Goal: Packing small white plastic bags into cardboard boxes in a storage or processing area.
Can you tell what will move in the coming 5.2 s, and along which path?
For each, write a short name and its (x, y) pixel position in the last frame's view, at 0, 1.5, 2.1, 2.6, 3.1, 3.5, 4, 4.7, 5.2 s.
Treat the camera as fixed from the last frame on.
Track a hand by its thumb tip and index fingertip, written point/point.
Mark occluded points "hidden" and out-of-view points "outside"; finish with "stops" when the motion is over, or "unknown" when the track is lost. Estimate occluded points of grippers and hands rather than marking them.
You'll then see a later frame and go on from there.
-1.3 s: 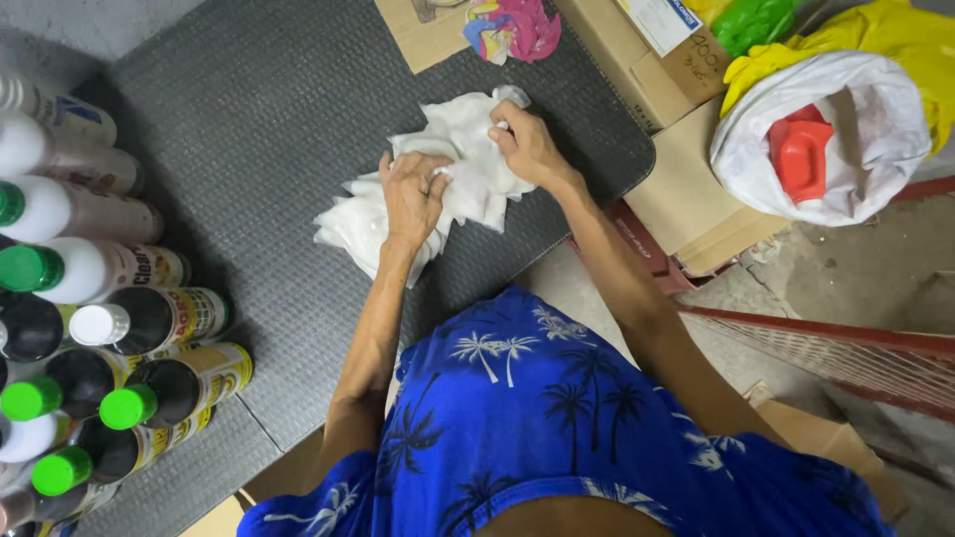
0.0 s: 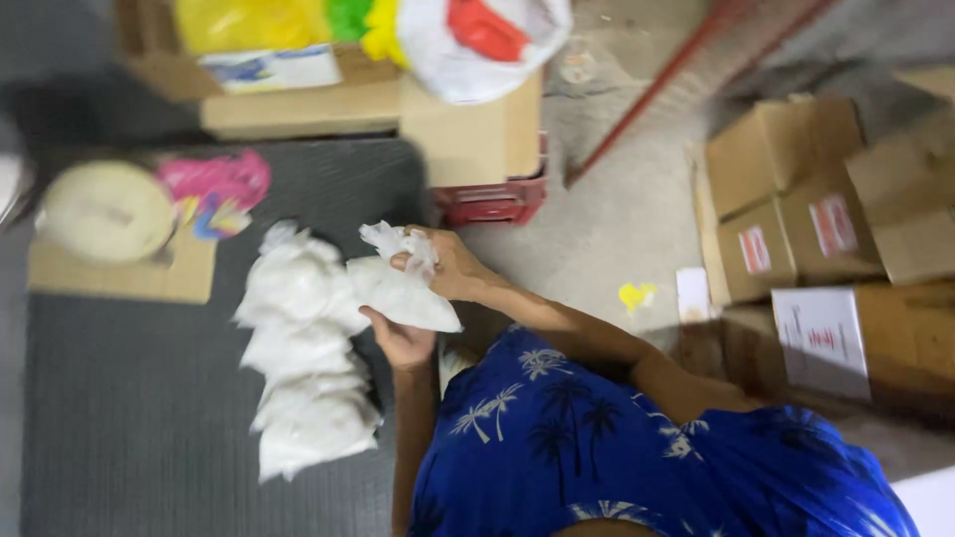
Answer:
bunch of small white plastic bags: (403, 286) (910, 144) outside outside outside outside outside outside outside
large open cardboard box: (918, 186) (918, 186) (918, 186) outside outside outside outside outside outside
left hand: (360, 308)/(385, 267) (902, 109)/(918, 145) outside outside outside outside outside outside outside
right hand: (396, 265)/(397, 257) (929, 150)/(927, 149) outside outside outside outside outside outside outside

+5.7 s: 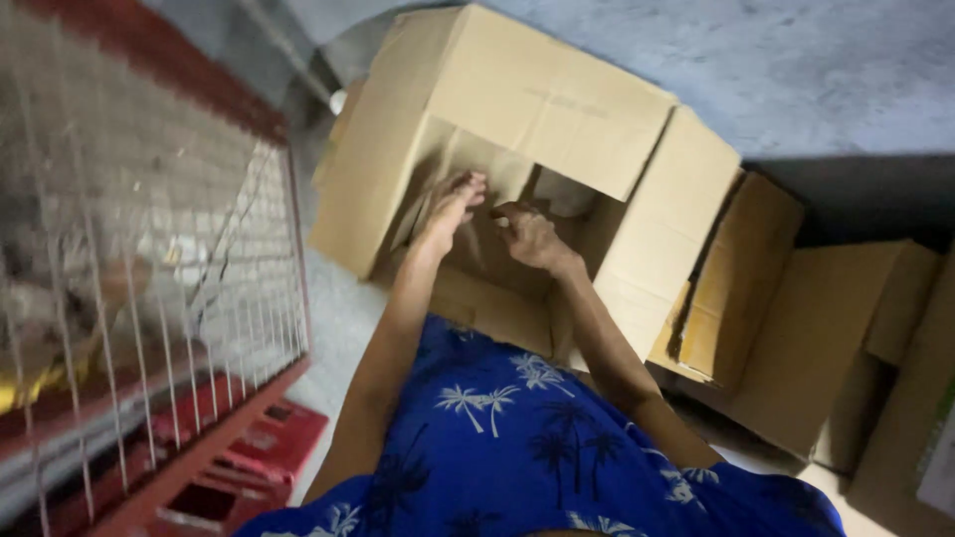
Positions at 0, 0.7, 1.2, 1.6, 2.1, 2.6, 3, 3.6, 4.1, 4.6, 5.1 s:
left hand: (476, 182)/(482, 179) (357, 348)/(355, 327) outside outside outside outside outside outside outside outside outside
right hand: (506, 229)/(494, 212) (369, 347)/(344, 321) outside outside outside outside outside outside outside outside outside

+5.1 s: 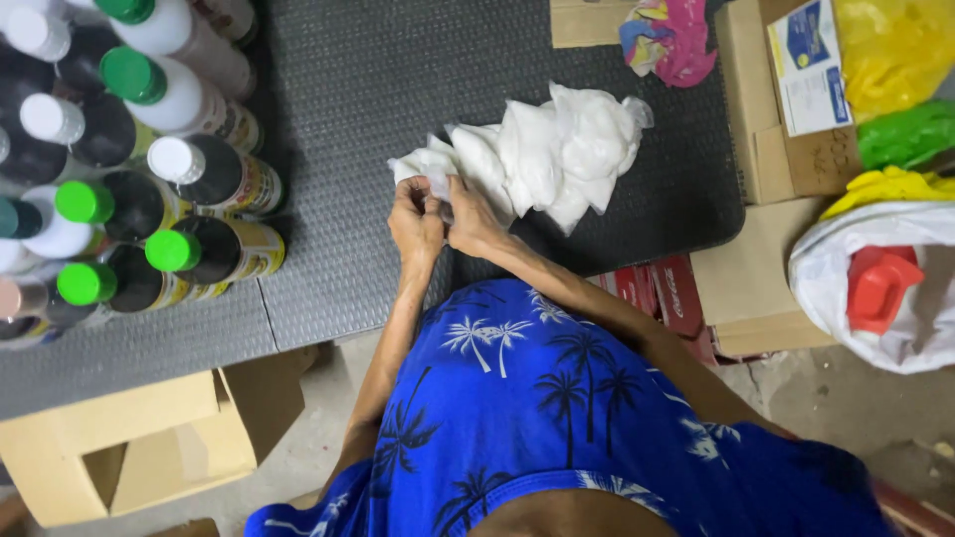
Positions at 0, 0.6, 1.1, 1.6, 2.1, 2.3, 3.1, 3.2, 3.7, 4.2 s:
bunch of small white plastic bags: (437, 172) (436, 198) (557, 244) (669, 360) outside outside outside outside outside hidden
left hand: (431, 195)/(426, 182) (401, 183)/(408, 165) (535, 217)/(575, 228) (663, 344)/(675, 360) outside outside outside outside outside outside
right hand: (439, 216)/(445, 182) (444, 201)/(457, 184) (611, 258)/(623, 235) (766, 424)/(777, 409) outside outside outside outside outside outside

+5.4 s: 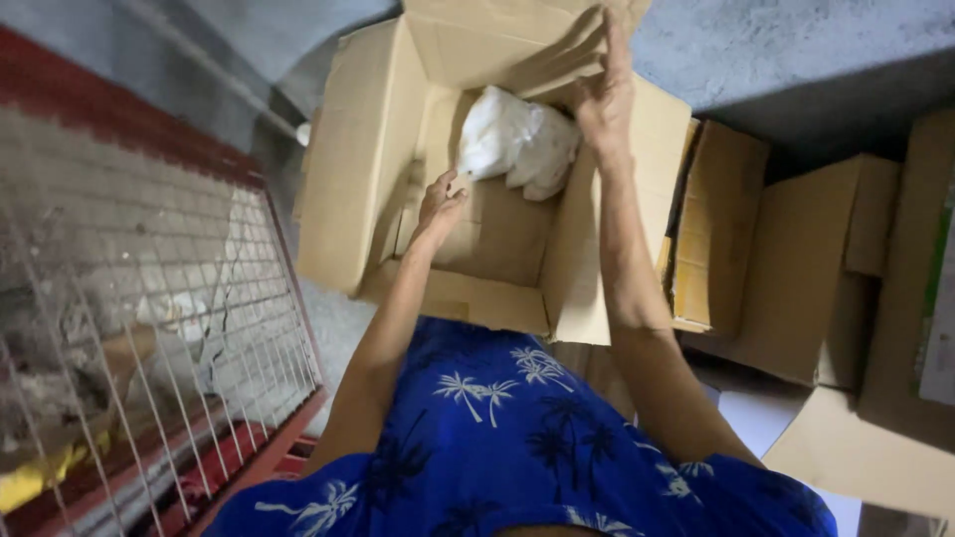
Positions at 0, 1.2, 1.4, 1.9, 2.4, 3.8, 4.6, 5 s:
large open cardboard box: (489, 172) (448, 211) stops
left hand: (463, 190)/(451, 170) outside outside outside outside outside outside outside
right hand: (575, 77)/(612, 14) outside outside outside outside outside outside outside

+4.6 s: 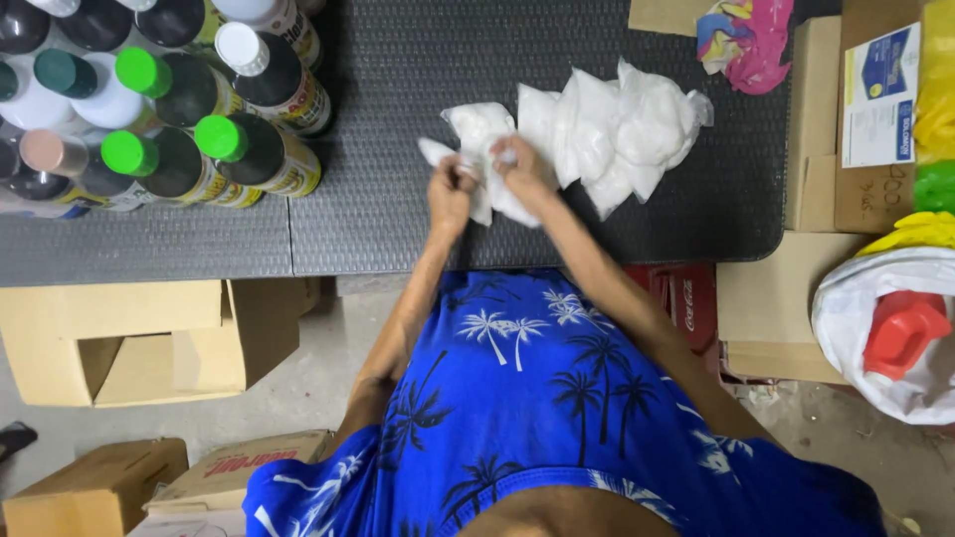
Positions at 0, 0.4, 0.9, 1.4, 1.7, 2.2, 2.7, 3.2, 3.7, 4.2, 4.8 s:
bunch of small white plastic bags: (485, 176) (482, 171) (487, 187) (596, 251) (682, 402) outside outside outside outside hidden hidden
left hand: (469, 174)/(464, 161) (478, 189)/(483, 174) (434, 179)/(445, 169) (544, 226)/(589, 221) (661, 353)/(689, 376) outside outside outside outside outside outside
right hand: (496, 163)/(495, 151) (489, 195)/(494, 168) (491, 182)/(498, 171) (638, 260)/(636, 248) (725, 417)/(720, 407) outside outside outside outside outside outside

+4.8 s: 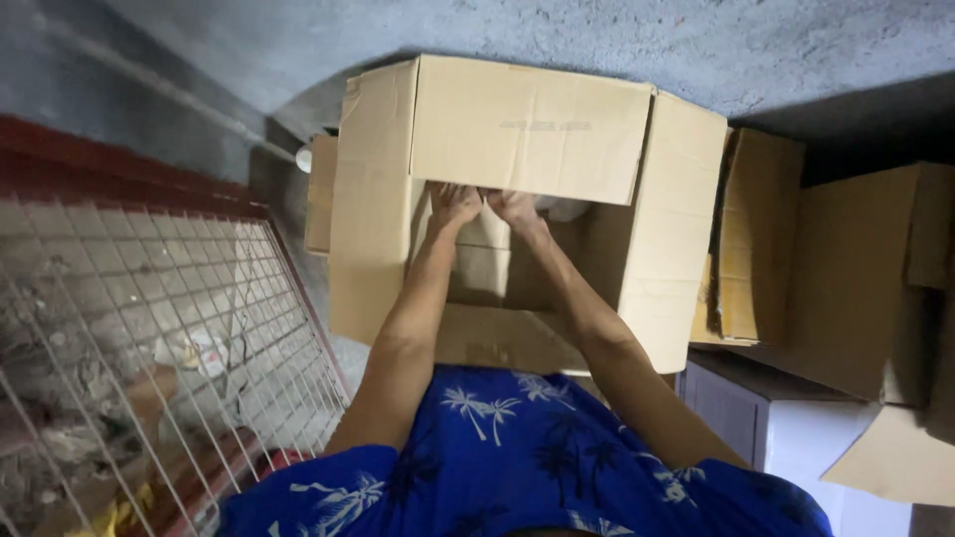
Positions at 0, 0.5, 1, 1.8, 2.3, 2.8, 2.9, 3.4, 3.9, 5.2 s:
left hand: (479, 188)/(471, 166) (436, 336)/(416, 297) outside outside outside outside outside outside outside outside
right hand: (494, 183)/(493, 165) (447, 331)/(424, 289) outside/(315, 536) outside outside outside outside outside outside outside

